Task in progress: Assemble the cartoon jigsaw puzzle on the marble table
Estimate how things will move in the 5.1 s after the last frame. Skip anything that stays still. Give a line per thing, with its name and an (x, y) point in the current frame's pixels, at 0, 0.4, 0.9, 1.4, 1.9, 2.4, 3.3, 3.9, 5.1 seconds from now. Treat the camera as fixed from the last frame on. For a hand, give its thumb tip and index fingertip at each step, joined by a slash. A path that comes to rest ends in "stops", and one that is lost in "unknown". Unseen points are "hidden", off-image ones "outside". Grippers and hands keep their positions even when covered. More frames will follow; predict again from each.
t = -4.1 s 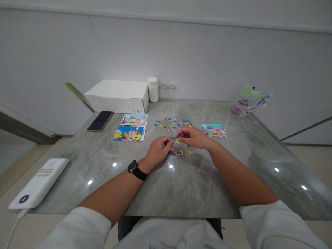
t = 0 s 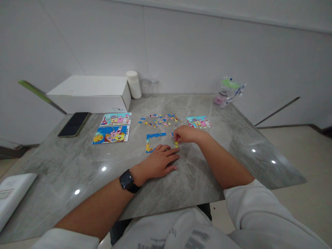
left hand: (177, 169)/(181, 159) (177, 168)/(181, 159) (177, 168)/(180, 159) (176, 162)/(180, 153) (179, 161)/(181, 151) stops

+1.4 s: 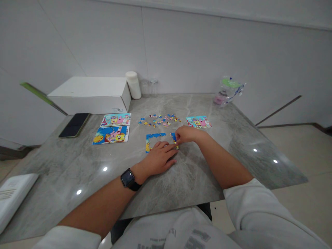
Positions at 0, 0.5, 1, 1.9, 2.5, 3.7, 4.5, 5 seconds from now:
right hand: (178, 143)/(178, 141) (174, 138)/(178, 136) (174, 139)/(177, 137) (174, 139)/(177, 137) (180, 141)/(178, 141) (177, 141)/(178, 140) (180, 141)/(179, 140) (183, 147)/(182, 147)

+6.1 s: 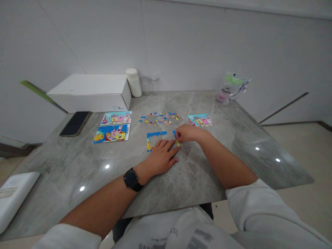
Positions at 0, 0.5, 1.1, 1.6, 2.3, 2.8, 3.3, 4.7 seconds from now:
left hand: (178, 160)/(181, 149) (178, 160)/(181, 149) (179, 160)/(181, 149) (179, 158)/(182, 152) (162, 137)/(164, 131) (134, 111)/(131, 104) (141, 123)/(146, 120) (147, 120)/(148, 121)
right hand: (180, 141)/(178, 139) (180, 141)/(178, 140) (180, 142)/(178, 140) (180, 142)/(178, 140) (180, 119)/(178, 114) (178, 120)/(176, 117) (174, 122)/(171, 120) (165, 114)/(162, 113)

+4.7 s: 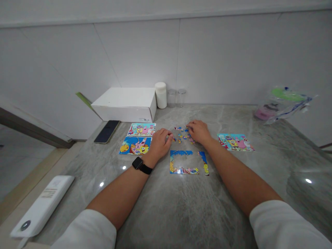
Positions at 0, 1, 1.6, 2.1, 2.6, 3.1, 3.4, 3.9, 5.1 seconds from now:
right hand: (190, 129)/(186, 127) (189, 134)/(181, 131) (189, 134)/(181, 136) (206, 125)/(203, 123) (215, 122)/(216, 122) (203, 126)/(200, 126) (202, 130)/(200, 129) (209, 127)/(207, 127) (207, 126)/(205, 126)

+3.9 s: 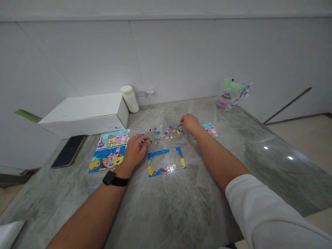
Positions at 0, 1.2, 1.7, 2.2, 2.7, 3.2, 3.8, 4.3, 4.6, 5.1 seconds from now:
multicolored puzzle edge piece: hidden hidden hidden (176, 131) (162, 128) (175, 150) (175, 164) (176, 163) (177, 164) (179, 165)
left hand: (146, 141)/(150, 140) (147, 142)/(151, 142) (147, 142)/(151, 142) (147, 142)/(150, 137) (147, 142)/(151, 136) (159, 153)/(162, 148) (171, 174)/(175, 168) (174, 177)/(179, 171) stops
right hand: (183, 122)/(181, 123) (180, 122)/(179, 122) (183, 127)/(180, 126) (179, 136)/(176, 135) (164, 129)/(163, 129) (176, 150)/(175, 149) (178, 163)/(178, 163) (177, 162)/(178, 163) (178, 160)/(178, 161) (185, 166)/(181, 161)

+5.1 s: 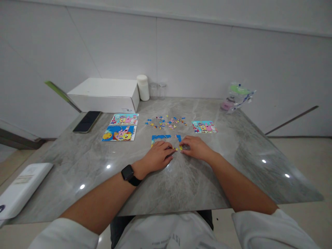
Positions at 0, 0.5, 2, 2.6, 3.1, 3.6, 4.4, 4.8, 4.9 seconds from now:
left hand: (173, 158)/(177, 152) (174, 159)/(178, 154) (174, 159)/(178, 153) (173, 159)/(177, 153) (173, 158)/(178, 153) (173, 158)/(177, 153) (145, 111)/(148, 116) (141, 101)/(144, 102) (146, 104)/(148, 105)
right hand: (182, 152)/(179, 147) (180, 151)/(178, 148) (179, 147)/(177, 146) (179, 147)/(175, 144) (179, 148)/(174, 145) (179, 147)/(175, 145) (195, 124)/(191, 123) (192, 110)/(192, 109) (191, 108)/(190, 107)

